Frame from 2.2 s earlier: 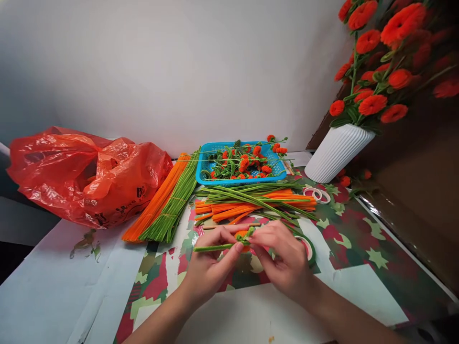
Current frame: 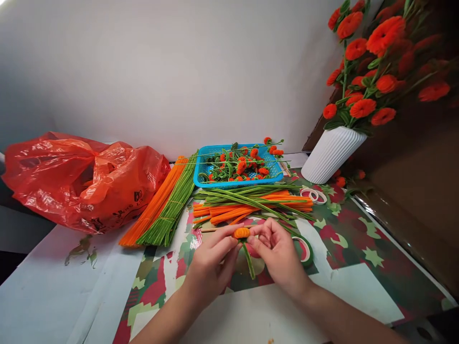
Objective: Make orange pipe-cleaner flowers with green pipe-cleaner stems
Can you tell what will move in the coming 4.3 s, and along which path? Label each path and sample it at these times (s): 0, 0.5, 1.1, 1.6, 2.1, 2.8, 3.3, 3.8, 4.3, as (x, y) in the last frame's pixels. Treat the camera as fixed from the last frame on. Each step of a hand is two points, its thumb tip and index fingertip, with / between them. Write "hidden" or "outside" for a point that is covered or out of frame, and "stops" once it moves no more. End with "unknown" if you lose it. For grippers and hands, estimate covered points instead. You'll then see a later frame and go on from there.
left hand: (237, 246)/(242, 253) (239, 235)/(236, 247) (239, 237)/(236, 250) (238, 237)/(235, 250) (236, 251)/(246, 254) (241, 237)/(234, 231) (242, 236)/(236, 233) (240, 235)/(238, 235) (241, 235)/(238, 236)
right hand: (250, 236)/(268, 244) (251, 237)/(243, 237) (247, 236)/(245, 240) (250, 237)/(243, 241) (241, 238)/(237, 245) (241, 257)/(237, 254) (249, 253)/(239, 254) (251, 253)/(247, 251) (254, 244)/(239, 237)

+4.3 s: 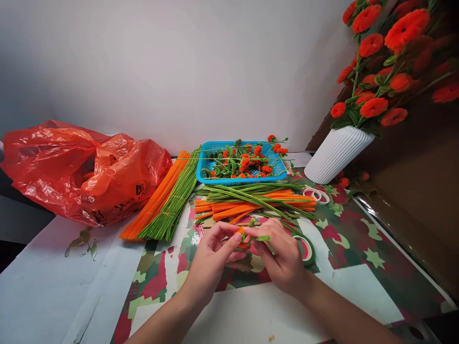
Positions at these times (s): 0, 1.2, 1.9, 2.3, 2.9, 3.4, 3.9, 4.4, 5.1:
left hand: (245, 232)/(241, 233) (245, 237)/(237, 233) (238, 232)/(240, 233) (238, 235)/(236, 238) (234, 235)/(233, 240) (235, 235)/(234, 240) (237, 236)/(239, 239) (246, 238)/(241, 225) (242, 244)/(254, 235)
right hand: (258, 241)/(243, 234) (255, 244)/(247, 241) (250, 244)/(246, 245) (250, 241)/(246, 245) (246, 240)/(248, 241) (247, 237)/(245, 243) (252, 234)/(251, 237) (251, 236)/(251, 241) (248, 238)/(254, 246)

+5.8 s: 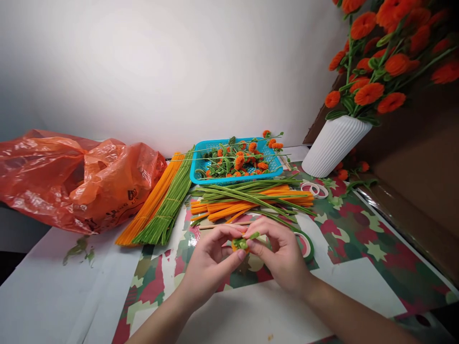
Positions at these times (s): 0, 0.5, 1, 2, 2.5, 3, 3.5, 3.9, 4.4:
left hand: (245, 249)/(244, 238) (243, 251)/(240, 245) (241, 248)/(240, 249) (243, 250)/(244, 246) (244, 250)/(242, 244) (237, 247)/(240, 247) (240, 249)/(242, 249) (237, 250)/(240, 249) (235, 249)/(237, 251)
right hand: (246, 240)/(245, 243) (245, 253)/(243, 254) (247, 254)/(244, 263) (251, 257)/(241, 265) (251, 250)/(239, 255) (249, 245)/(245, 245) (245, 250)/(248, 256) (246, 251)/(248, 255) (244, 242)/(248, 251)

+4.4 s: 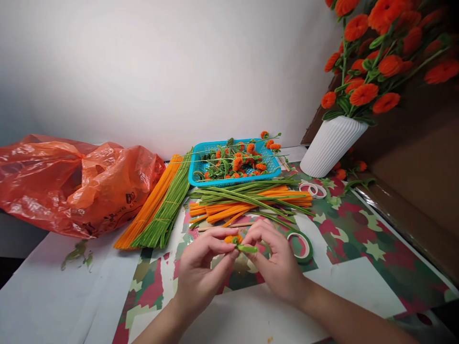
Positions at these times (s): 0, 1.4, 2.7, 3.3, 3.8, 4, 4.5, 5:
orange pipe-cleaner flower with green stem: (235, 242) (237, 244) (237, 238) (242, 242) (239, 234) (238, 234) (240, 237) (236, 232)
left hand: (233, 251)/(235, 253) (228, 257)/(240, 262) (238, 239)/(235, 251) (234, 255)/(242, 261) (234, 237)/(236, 250) (237, 239)/(236, 245) (233, 248)/(241, 252) (235, 235)/(234, 242)
right hand: (242, 244)/(246, 253) (243, 241)/(243, 253) (248, 235)/(243, 241) (243, 236)/(239, 252) (244, 232)/(244, 241) (246, 235)/(246, 244) (242, 232)/(244, 244) (248, 235)/(248, 238)

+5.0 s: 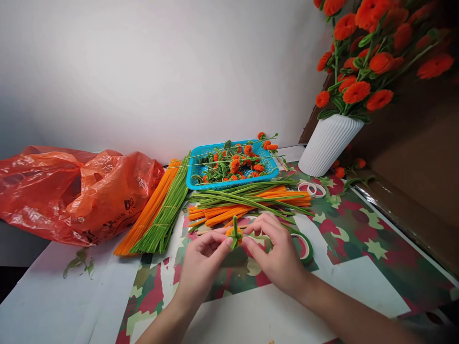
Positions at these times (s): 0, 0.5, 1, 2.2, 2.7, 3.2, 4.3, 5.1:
orange pipe-cleaner flower with green stem: (235, 235) (236, 237) (236, 241) (231, 237) (233, 243) (236, 240) (236, 244) (235, 240)
left hand: (233, 238)/(232, 245) (237, 243)/(236, 249) (239, 244)/(238, 252) (226, 250)/(231, 255) (235, 245)/(232, 254) (233, 252)/(238, 255) (230, 258)/(239, 261) (231, 254)/(240, 257)
right hand: (246, 238)/(246, 241) (236, 253)/(239, 229) (242, 249)/(239, 248) (236, 243)/(237, 257) (241, 252)/(236, 256) (238, 248)/(242, 251) (239, 255)/(243, 258) (237, 250)/(246, 256)

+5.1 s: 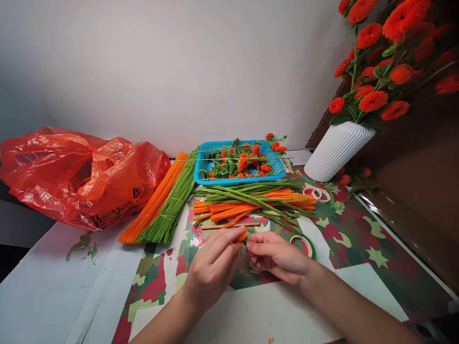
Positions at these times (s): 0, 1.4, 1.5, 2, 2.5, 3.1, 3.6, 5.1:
left hand: (237, 250)/(247, 253) (240, 241)/(247, 233) (240, 242)/(247, 234) (243, 245)/(245, 233) (244, 242)/(242, 233) (241, 249)/(245, 244) (242, 246)/(244, 250) (242, 241)/(243, 247)
right hand: (244, 246)/(251, 253) (248, 243)/(252, 252) (249, 243)/(255, 255) (254, 248)/(259, 251) (252, 242)/(254, 245) (256, 251)/(265, 257) (250, 246)/(253, 259) (250, 246)/(259, 257)

